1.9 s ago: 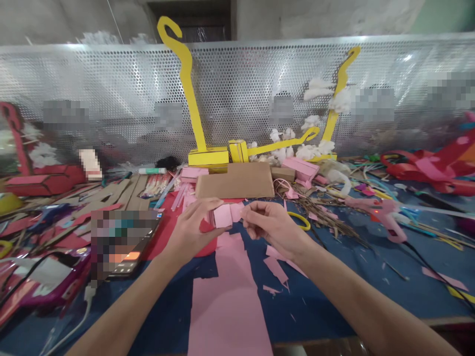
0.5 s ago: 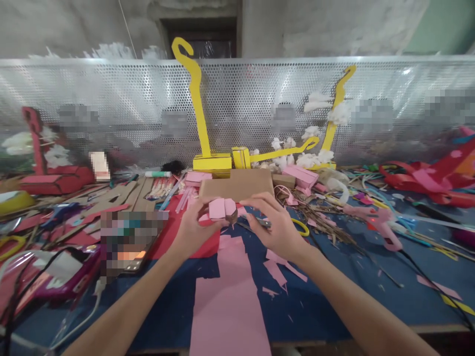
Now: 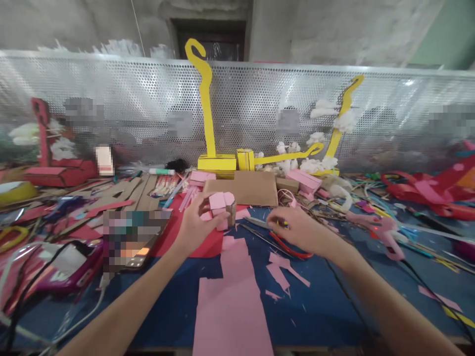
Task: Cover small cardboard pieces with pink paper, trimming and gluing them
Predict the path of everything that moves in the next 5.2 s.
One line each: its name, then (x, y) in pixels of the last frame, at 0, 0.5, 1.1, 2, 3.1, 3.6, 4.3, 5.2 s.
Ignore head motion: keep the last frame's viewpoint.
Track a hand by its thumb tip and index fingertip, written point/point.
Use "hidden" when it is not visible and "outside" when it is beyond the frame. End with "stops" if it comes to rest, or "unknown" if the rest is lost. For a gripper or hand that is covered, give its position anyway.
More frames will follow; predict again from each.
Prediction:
slim craft knife: (258, 235) (253, 237) (259, 199) (251, 201) (254, 207) stops
left hand: (227, 213)/(218, 196) (224, 212)/(214, 194) (223, 211)/(214, 193) (223, 220)/(221, 194) (225, 223)/(225, 196) (225, 225)/(226, 198) stops
right hand: (271, 221)/(267, 225) (269, 244)/(262, 242) (261, 200)/(257, 205) (268, 215)/(258, 208) (269, 217)/(260, 211) (269, 216)/(260, 211) (268, 215)/(260, 209) (267, 216)/(258, 213)

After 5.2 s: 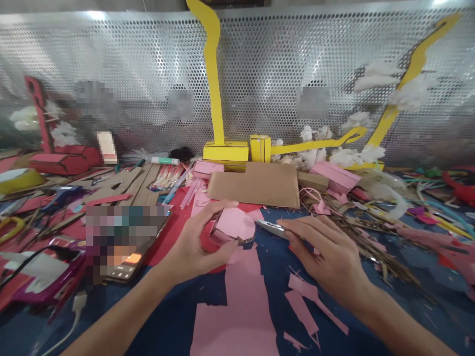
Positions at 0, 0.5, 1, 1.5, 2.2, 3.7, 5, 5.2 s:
slim craft knife: (283, 230) (279, 230) (274, 229) (271, 232) (270, 232) (272, 228) (278, 230) (276, 233)
right hand: (291, 232)/(279, 228) (292, 234)/(278, 227) (299, 234)/(281, 225) (302, 236)/(279, 227) (298, 236)/(280, 230) stops

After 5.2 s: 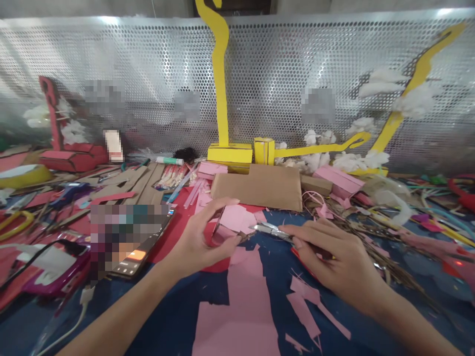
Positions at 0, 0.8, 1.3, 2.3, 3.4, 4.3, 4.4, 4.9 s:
small cardboard box partly covered in pink paper: (235, 224) (235, 225) (235, 224) (235, 225) (235, 225) (218, 220) stops
slim craft knife: (279, 233) (284, 232) (285, 234) (285, 232) (283, 237) (278, 235) (282, 237) (276, 246)
left hand: (234, 238)/(237, 204) (235, 239)/(237, 205) (234, 240)/(237, 205) (235, 240)/(237, 206) (234, 240)/(237, 206) (237, 237)/(239, 217) (245, 243)/(245, 223) (244, 238)/(249, 244)
right hand: (299, 237)/(280, 230) (302, 235)/(283, 228) (305, 235)/(285, 230) (303, 234)/(284, 230) (301, 238)/(281, 234) (296, 238)/(278, 233) (294, 240)/(278, 234) (293, 246)/(278, 243)

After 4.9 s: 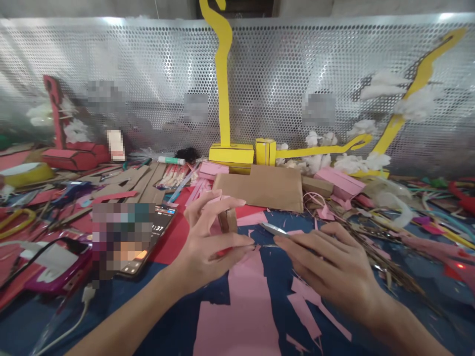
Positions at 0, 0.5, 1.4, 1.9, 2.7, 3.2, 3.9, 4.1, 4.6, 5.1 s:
small cardboard box partly covered in pink paper: (224, 219) (224, 219) (224, 219) (220, 220) (258, 246) (253, 240) (258, 257) stops
slim craft knife: (278, 246) (278, 243) (303, 220) (302, 221) (293, 220) (304, 226) (290, 237) (284, 235) (281, 229) (303, 233)
left hand: (246, 237)/(251, 244) (243, 235)/(250, 242) (220, 218)/(228, 220) (222, 209)/(218, 189) (259, 254)/(257, 227) (252, 251)/(253, 217) (256, 263)/(267, 237) (257, 265)/(269, 239) (257, 266)/(269, 239) (253, 262)/(266, 235)
right hand: (295, 247)/(280, 243) (300, 245)/(283, 242) (312, 226)/(298, 219) (306, 227)/(295, 218) (275, 241)/(278, 229) (291, 229)/(297, 254) (274, 246)/(287, 260) (273, 246)/(279, 262) (269, 248)/(278, 253) (278, 242)/(277, 248)

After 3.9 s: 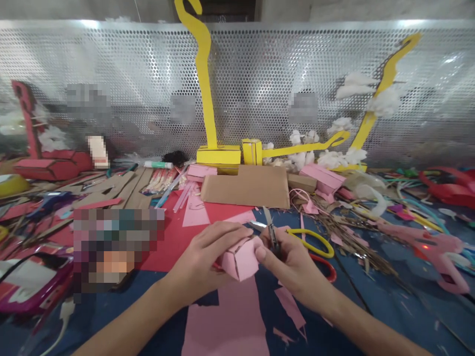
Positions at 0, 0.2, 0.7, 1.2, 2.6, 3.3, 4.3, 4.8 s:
small cardboard box partly covered in pink paper: (240, 256) (239, 258) (240, 256) (240, 255) (232, 241) (237, 253) (237, 250) (219, 236)
slim craft knife: (272, 233) (267, 232) (264, 227) (284, 229) (289, 223) (287, 231) (290, 228) (292, 221)
left hand: (241, 262)/(250, 235) (243, 264)/(252, 237) (243, 265)/(252, 237) (240, 261)/(249, 233) (236, 253)/(237, 221) (239, 270)/(249, 234) (235, 259)/(245, 228) (228, 233)/(221, 205)
right hand: (256, 243)/(270, 256) (256, 244)/(263, 259) (253, 246)/(262, 250) (260, 240)/(261, 246) (268, 226)/(274, 251) (258, 250)/(264, 268) (260, 245)/(270, 266) (268, 228)/(276, 256)

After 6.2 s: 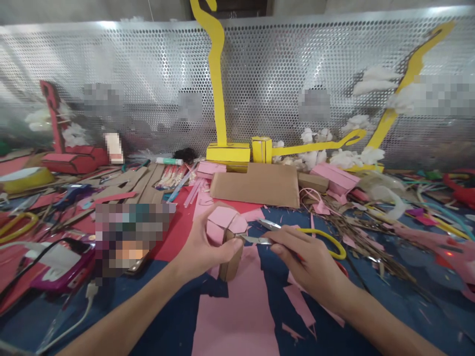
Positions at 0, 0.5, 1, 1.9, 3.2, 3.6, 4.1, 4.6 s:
small cardboard box partly covered in pink paper: (226, 238) (223, 236) (223, 234) (227, 236) (237, 244) (239, 246) (223, 237) (228, 250)
slim craft knife: (266, 242) (264, 246) (265, 243) (280, 233) (304, 283) (313, 322) (288, 226) (274, 254)
left hand: (241, 239)/(235, 220) (240, 243)/(234, 226) (238, 240)/(230, 217) (242, 251)/(237, 223) (245, 260)/(245, 232) (249, 263)/(248, 231) (237, 243)/(232, 220) (244, 245)/(238, 228)
right hand: (273, 245)/(260, 241) (271, 247)/(259, 245) (271, 245)/(259, 244) (264, 248)/(258, 234) (262, 259)/(253, 237) (269, 263)/(252, 259) (276, 225)/(276, 227) (291, 235)/(288, 232)

